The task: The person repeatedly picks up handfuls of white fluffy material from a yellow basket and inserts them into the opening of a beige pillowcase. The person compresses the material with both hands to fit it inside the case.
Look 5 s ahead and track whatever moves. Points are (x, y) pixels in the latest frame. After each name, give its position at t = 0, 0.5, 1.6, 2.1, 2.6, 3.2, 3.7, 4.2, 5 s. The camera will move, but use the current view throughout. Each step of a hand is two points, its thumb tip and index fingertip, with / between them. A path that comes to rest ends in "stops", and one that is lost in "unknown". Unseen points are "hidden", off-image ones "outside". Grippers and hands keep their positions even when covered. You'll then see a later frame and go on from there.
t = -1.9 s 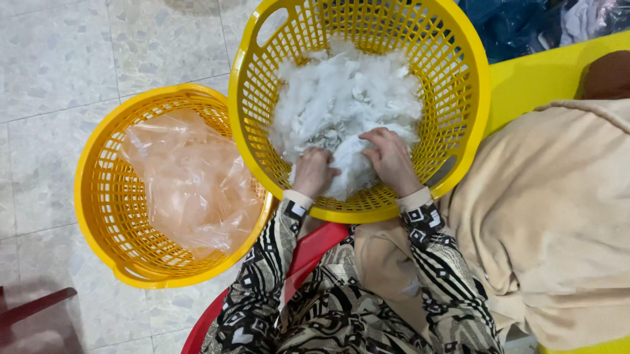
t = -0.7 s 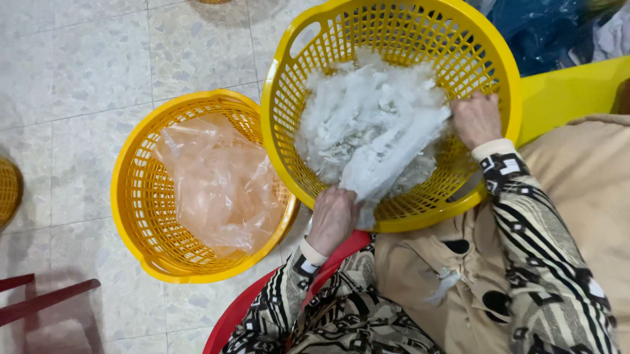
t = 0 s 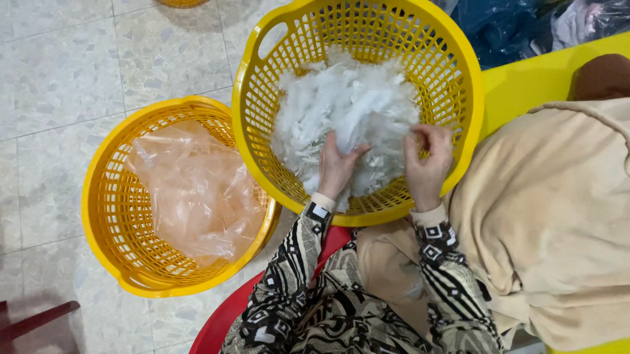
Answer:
left hand: (363, 146)/(346, 134) (334, 136)/(332, 135) (308, 152)/(305, 153) (308, 133)/(300, 108) (328, 152)/(326, 153) (352, 168)/(348, 154) (345, 158)/(340, 159) (335, 190)/(329, 188) (346, 150)/(351, 144)
right hand: (398, 142)/(405, 128) (354, 161)/(364, 165) (416, 110)/(415, 114) (398, 137)/(406, 106) (340, 171)/(350, 152) (368, 163)/(369, 147) (360, 159)/(359, 147) (460, 93)/(457, 88) (365, 152)/(370, 133)

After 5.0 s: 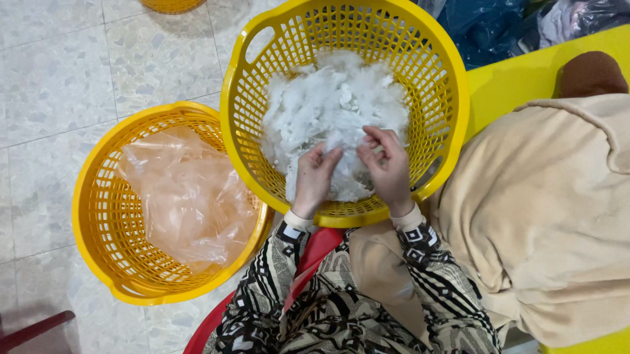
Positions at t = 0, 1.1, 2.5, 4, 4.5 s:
left hand: (339, 153)/(344, 146) (329, 184)/(326, 196) (286, 111)/(272, 100) (346, 170)/(339, 170) (342, 187)/(335, 192)
right hand: (357, 154)/(361, 135) (351, 100)/(354, 106) (363, 145)/(378, 111) (350, 161)/(356, 157) (380, 132)/(380, 129)

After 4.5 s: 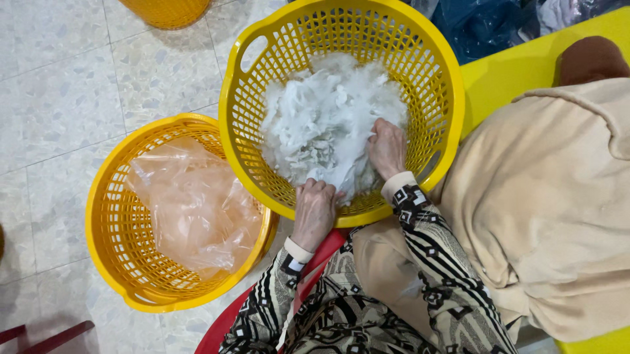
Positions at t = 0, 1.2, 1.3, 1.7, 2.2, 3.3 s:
left hand: (340, 193)/(332, 199) (345, 201)/(347, 198) (340, 207)/(342, 197) (361, 159)/(360, 144) (341, 158)/(344, 150) (327, 170)/(326, 155)
right hand: (376, 135)/(375, 132) (445, 79)/(442, 77) (481, 51)/(478, 50) (387, 111)/(393, 108) (363, 145)/(368, 137) (354, 173)/(353, 160)

